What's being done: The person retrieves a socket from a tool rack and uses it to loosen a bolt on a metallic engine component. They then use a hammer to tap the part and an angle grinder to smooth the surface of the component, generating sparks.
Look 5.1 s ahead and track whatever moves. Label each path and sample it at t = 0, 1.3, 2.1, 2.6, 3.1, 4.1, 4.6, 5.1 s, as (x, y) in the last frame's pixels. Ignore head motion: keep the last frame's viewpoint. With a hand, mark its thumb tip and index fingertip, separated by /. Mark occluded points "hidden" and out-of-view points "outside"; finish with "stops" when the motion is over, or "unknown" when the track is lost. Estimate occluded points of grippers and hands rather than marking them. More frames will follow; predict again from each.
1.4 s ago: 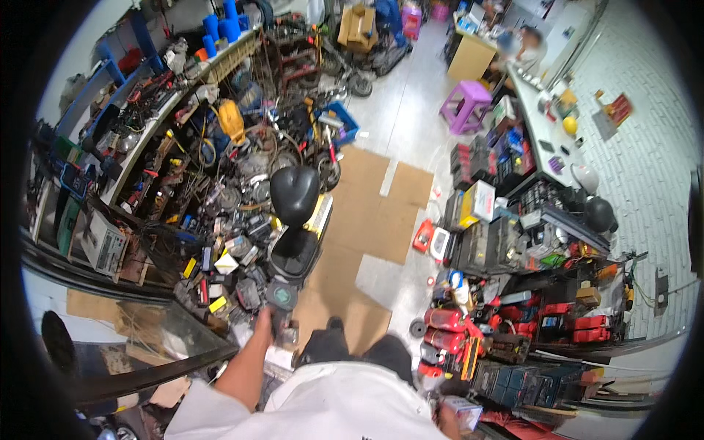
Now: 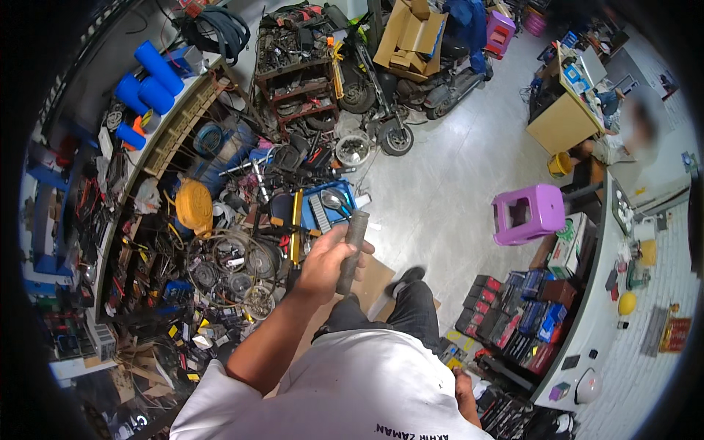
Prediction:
dark metal pipe: (352, 252) (340, 146) (295, 102) (268, 57) (267, 48) stops
left hand: (352, 247)/(362, 232) (334, 146)/(333, 148) (305, 109)/(305, 113) (272, 56)/(263, 56) (276, 54)/(270, 48) (283, 52)/(282, 49) (283, 64)/(281, 61) (268, 62)/(263, 60)
right hand: (454, 368)/(451, 369) (406, 100)/(412, 110) (333, 54)/(342, 72) stops

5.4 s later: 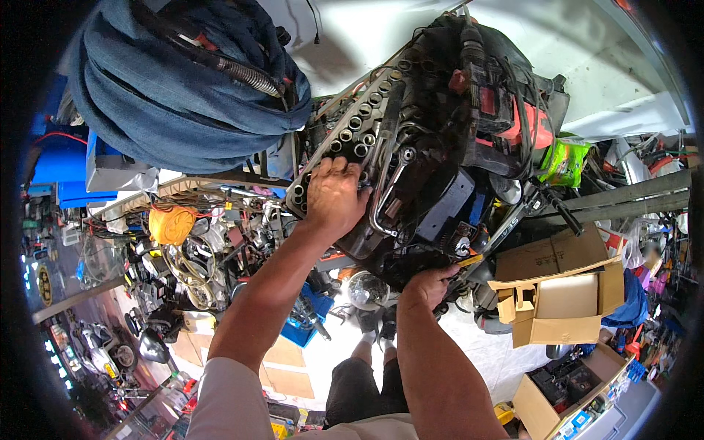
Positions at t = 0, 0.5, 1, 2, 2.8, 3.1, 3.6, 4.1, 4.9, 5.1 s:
dark metal pipe: (392, 112) (392, 112) (392, 112) (392, 112) (417, 114) stops
left hand: (365, 188)/(357, 167) (365, 188)/(358, 169) (365, 188)/(358, 169) (365, 187)/(360, 168) (435, 136)/(407, 128) (428, 166)/(417, 152) (361, 233)/(362, 222) (368, 200)/(362, 181) stops

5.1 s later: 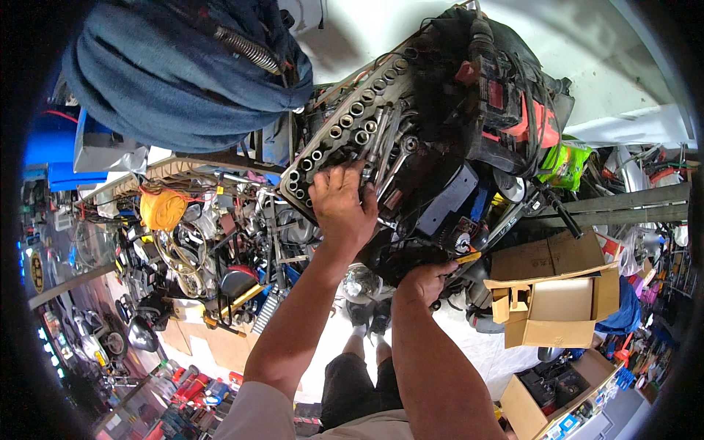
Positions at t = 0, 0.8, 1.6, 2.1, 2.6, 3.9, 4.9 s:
chrome socket: hidden hidden (397, 78) (391, 100) (397, 116) outside hidden
left hand: (366, 186)/(362, 163) (387, 96)/(369, 78) (384, 79)/(395, 64) (378, 91)/(398, 94) (383, 113)/(398, 104) outside outside
right hand: (457, 259)/(434, 275) (453, 264)/(432, 274) (452, 264)/(431, 274) (454, 261)/(432, 274) (455, 261)/(433, 274) (418, 287)/(410, 286) (183, 349)/(189, 348)

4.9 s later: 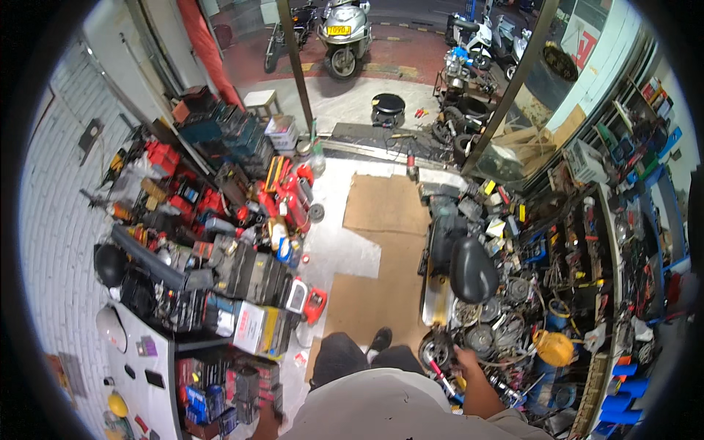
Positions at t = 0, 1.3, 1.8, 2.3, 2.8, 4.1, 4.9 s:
chrome socket: hidden hidden (359, 48) (445, 49) (465, 66) stops
left hand: (281, 398)/(278, 398) (318, 120)/(317, 124) (362, 50)/(360, 50) (442, 50)/(442, 49) (453, 68)/(458, 66) stops
right hand: (456, 346)/(454, 353) (447, 106)/(446, 112) (432, 83)/(431, 88) (443, 48)/(447, 49) (464, 67)/(466, 65) stops

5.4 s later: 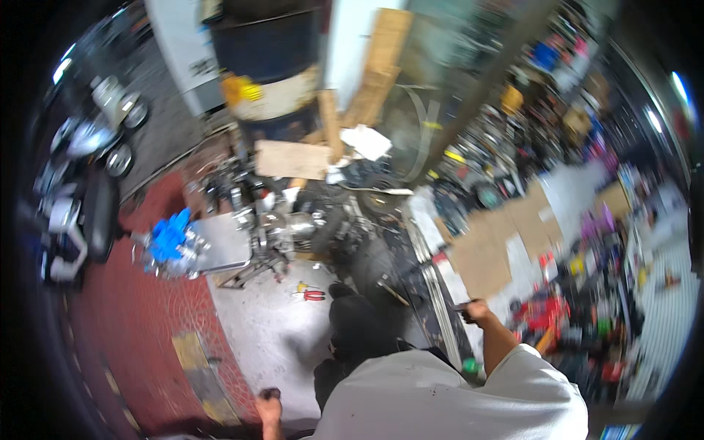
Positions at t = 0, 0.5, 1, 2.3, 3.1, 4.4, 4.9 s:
chrome socket: (461, 307) (487, 400) (566, 323) (609, 210) hidden hidden (533, 81)
left hand: (273, 395)/(274, 395) (293, 384)/(293, 383) (374, 338)/(370, 344) (546, 181)/(547, 182) (570, 144)/(567, 145) (542, 93)/(540, 91) (535, 81)/(532, 80)
right hand: (453, 307)/(454, 312) (497, 395)/(491, 400) (571, 326)/(566, 332) (613, 212)/(610, 212) (604, 199)/(602, 200) (585, 153)/(584, 156) (590, 170)/(588, 173)

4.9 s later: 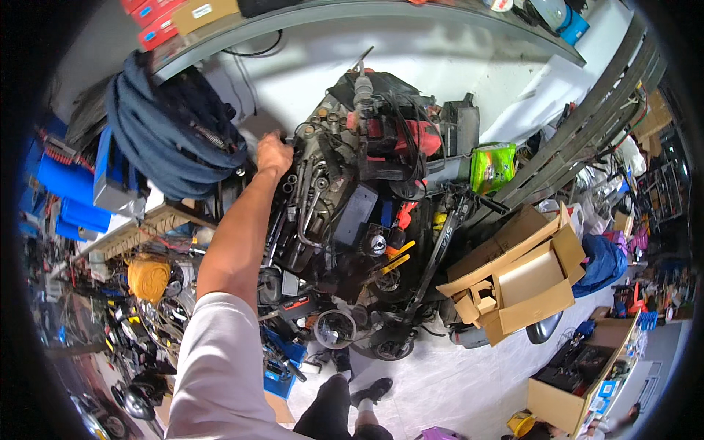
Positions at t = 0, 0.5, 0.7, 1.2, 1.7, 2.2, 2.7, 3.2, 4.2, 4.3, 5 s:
chrome socket: hidden hidden hidden hidden (291, 154) (254, 240) (263, 413) outside outside outside outside
left hand: (286, 145)/(281, 137) (304, 144)/(300, 140) (302, 143)/(296, 139) (326, 126)/(315, 125) (281, 149)/(294, 147) (245, 232)/(249, 227) (269, 412)/(268, 416) outside outside outside outside
right hand: outside outside outside outside outside (437, 430)/(435, 429) (311, 240)/(318, 229) (316, 179)/(319, 178) outside outside outside

